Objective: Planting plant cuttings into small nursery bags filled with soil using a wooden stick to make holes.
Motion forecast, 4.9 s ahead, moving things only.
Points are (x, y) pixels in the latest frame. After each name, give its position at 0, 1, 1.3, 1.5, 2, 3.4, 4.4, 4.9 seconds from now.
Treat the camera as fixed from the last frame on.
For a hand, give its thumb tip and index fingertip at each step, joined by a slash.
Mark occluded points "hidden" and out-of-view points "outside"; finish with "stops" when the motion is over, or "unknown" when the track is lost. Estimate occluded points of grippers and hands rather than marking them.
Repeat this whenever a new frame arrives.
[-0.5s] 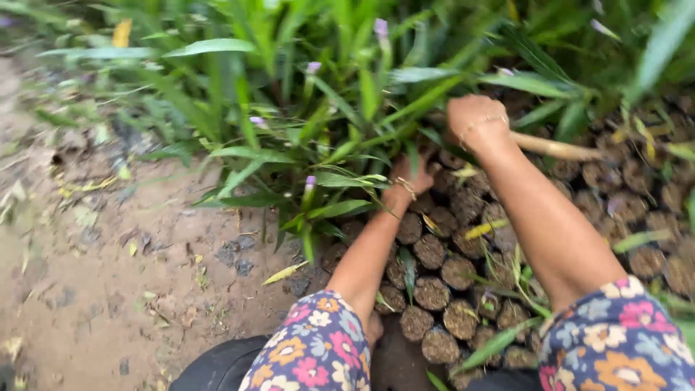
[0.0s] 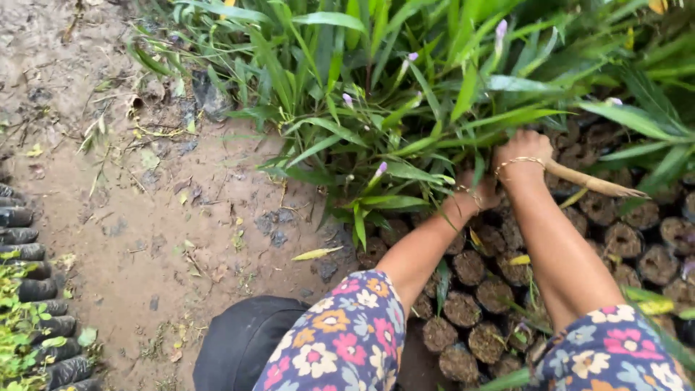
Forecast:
wooden stick: (565, 173) (571, 207) (547, 192) (542, 192) (607, 235) (546, 220) (596, 240) outside
left hand: (501, 191)/(481, 168) (456, 202)/(463, 194) (477, 211)/(474, 195) (481, 211)/(468, 208) (483, 215)/(484, 203) (489, 230)/(491, 213) (536, 239)/(524, 226) (550, 243)/(535, 216)
right hand: (509, 143)/(516, 151) (510, 176)/(517, 178) (494, 162)/(495, 168) (493, 168)/(493, 173) (548, 203)/(549, 205) (502, 192)/(502, 195) (546, 204)/(554, 209) (593, 230)/(631, 226)

